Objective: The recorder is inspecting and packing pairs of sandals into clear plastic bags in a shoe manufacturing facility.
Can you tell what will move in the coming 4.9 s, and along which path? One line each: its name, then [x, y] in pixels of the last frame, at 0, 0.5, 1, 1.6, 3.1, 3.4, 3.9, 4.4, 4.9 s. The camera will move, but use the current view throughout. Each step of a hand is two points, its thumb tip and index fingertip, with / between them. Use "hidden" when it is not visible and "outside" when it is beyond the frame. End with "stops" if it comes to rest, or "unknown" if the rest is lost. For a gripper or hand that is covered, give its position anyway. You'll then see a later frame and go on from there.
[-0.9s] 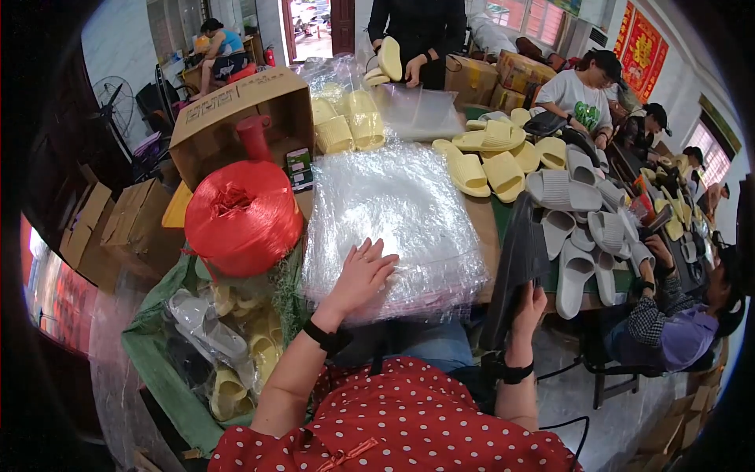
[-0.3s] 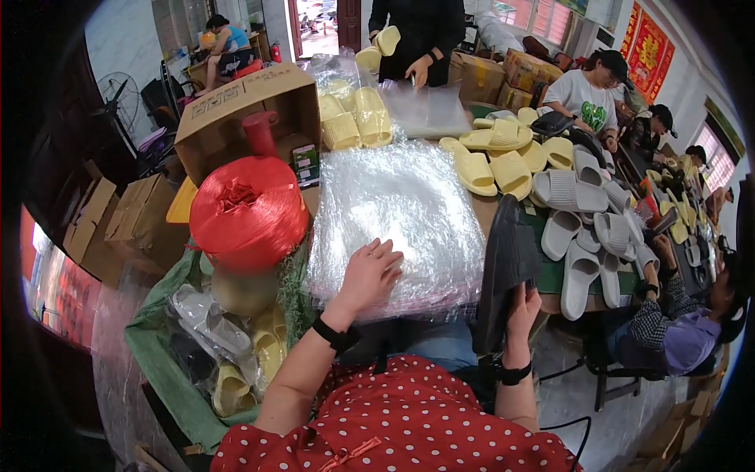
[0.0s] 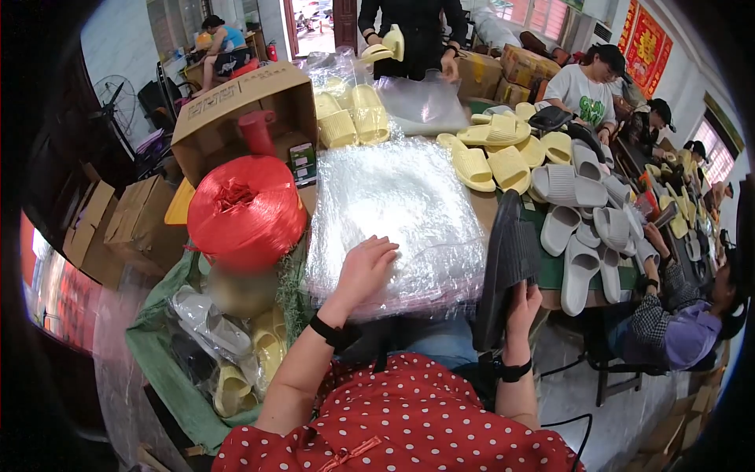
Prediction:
pair of black sandals: [506, 267] [513, 267] [512, 269] [461, 297] [418, 232] [401, 206] [395, 213] [395, 213] [401, 219]
left hand: [397, 260]/[395, 246] [404, 293]/[406, 264] [386, 251]/[399, 252] [417, 268]/[426, 244] [429, 300]/[453, 277] [390, 288]/[414, 269] [330, 249]/[335, 270] [348, 274]/[343, 285] [340, 260]/[331, 248]
right hand: [520, 277]/[515, 284] [527, 280]/[520, 273] [525, 285]/[524, 273] [457, 303]/[470, 307] [416, 238]/[426, 237] [395, 198]/[410, 199] [483, 287]/[477, 293] [463, 237]/[466, 245] [470, 246]/[467, 252]

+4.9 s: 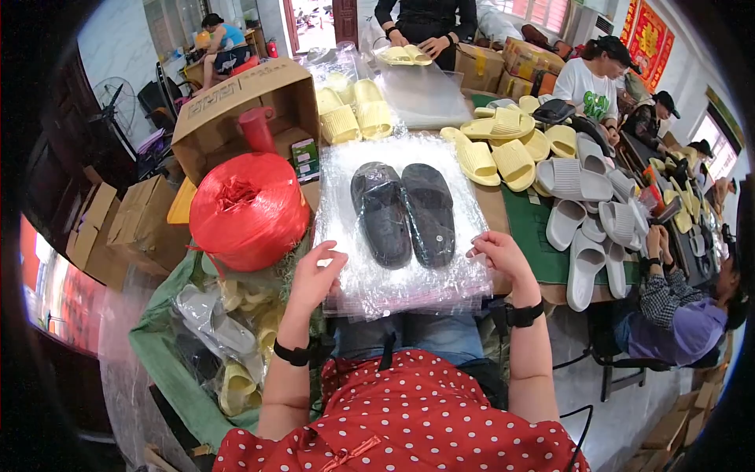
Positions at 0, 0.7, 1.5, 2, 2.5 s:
left hand: [343, 258]/[333, 246] [337, 247]/[347, 248] [371, 255]/[366, 227] [394, 263]/[386, 232] [392, 264]/[364, 226]
right hand: [473, 241]/[471, 246] [490, 219]/[486, 218] [468, 236]/[468, 221] [423, 251]/[444, 224] [425, 252]/[446, 226]

